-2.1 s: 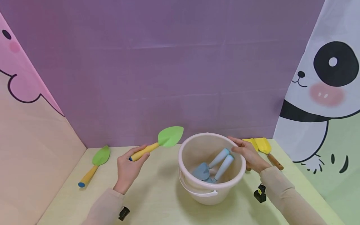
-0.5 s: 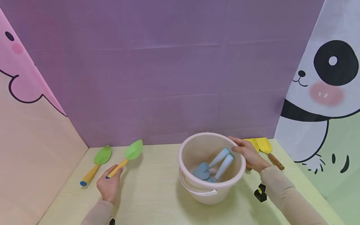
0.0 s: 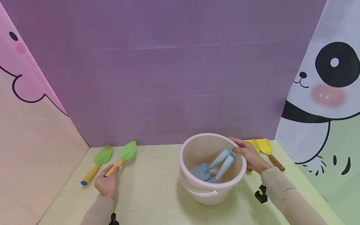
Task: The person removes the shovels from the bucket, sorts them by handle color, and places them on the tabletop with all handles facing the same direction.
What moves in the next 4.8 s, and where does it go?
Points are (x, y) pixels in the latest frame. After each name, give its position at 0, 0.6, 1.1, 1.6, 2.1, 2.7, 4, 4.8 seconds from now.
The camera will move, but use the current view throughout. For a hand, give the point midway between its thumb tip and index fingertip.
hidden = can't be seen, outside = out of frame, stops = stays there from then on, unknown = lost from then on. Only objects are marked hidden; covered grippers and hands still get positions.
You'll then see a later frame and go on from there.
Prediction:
green shovel with yellow handle: (121, 161) (119, 162) (119, 165) (116, 166) (115, 166) (115, 164) (115, 163) (118, 162)
left hand: (113, 164) (110, 166) (109, 168) (107, 168) (105, 169) (107, 170) (107, 167) (125, 150)

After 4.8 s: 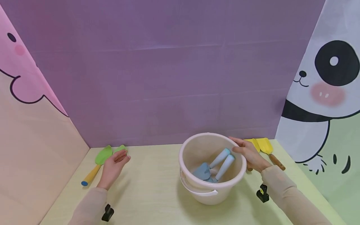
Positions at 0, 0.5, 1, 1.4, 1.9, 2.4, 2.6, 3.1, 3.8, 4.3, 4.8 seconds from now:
left hand: (125, 151) (141, 140) (169, 147) (186, 156) (199, 160) (213, 155) (217, 150) (218, 152) (219, 157) (218, 158) (210, 151)

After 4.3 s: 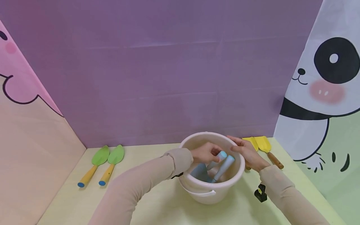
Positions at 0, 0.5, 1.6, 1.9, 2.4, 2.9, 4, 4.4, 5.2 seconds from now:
light blue pointed trowel: (209, 167) (204, 162) (198, 159) (196, 160) (195, 161) (197, 158) (196, 149) (191, 144) (164, 130)
left hand: (217, 157) (208, 150) (194, 151) (190, 154) (189, 155) (188, 152) (180, 147) (175, 144) (150, 137)

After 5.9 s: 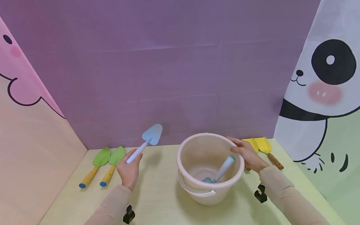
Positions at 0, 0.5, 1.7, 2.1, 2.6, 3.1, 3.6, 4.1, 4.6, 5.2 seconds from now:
light blue pointed trowel: (146, 144) (144, 152) (142, 160) stops
left hand: (135, 150) (136, 158) (134, 164) (135, 165) (136, 166) (135, 168) (136, 168) (135, 162) (150, 146) (186, 149)

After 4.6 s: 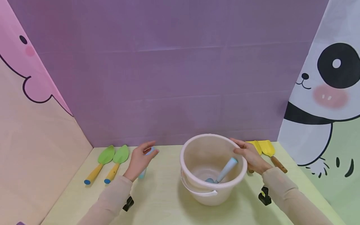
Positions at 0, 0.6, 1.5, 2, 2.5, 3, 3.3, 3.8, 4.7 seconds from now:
light blue square shovel: (221, 176) (221, 176) (221, 176) (221, 176) (223, 177) (222, 180) (221, 178) (217, 171) (206, 166)
left hand: (154, 145) (189, 150) (220, 164) (224, 160) (225, 166) (225, 176) (224, 170) (214, 163) (203, 155)

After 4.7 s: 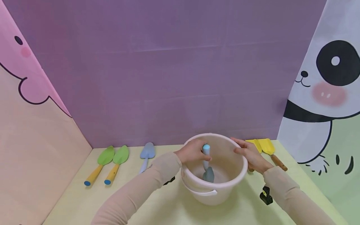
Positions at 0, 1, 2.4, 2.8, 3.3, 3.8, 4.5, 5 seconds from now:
light blue square shovel: (206, 165) (204, 168) (187, 148) (175, 138) (163, 136) (160, 142) (160, 154) (159, 159)
left hand: (203, 155) (198, 163) (176, 150) (163, 143) (152, 140) (151, 144) (153, 154) (153, 157)

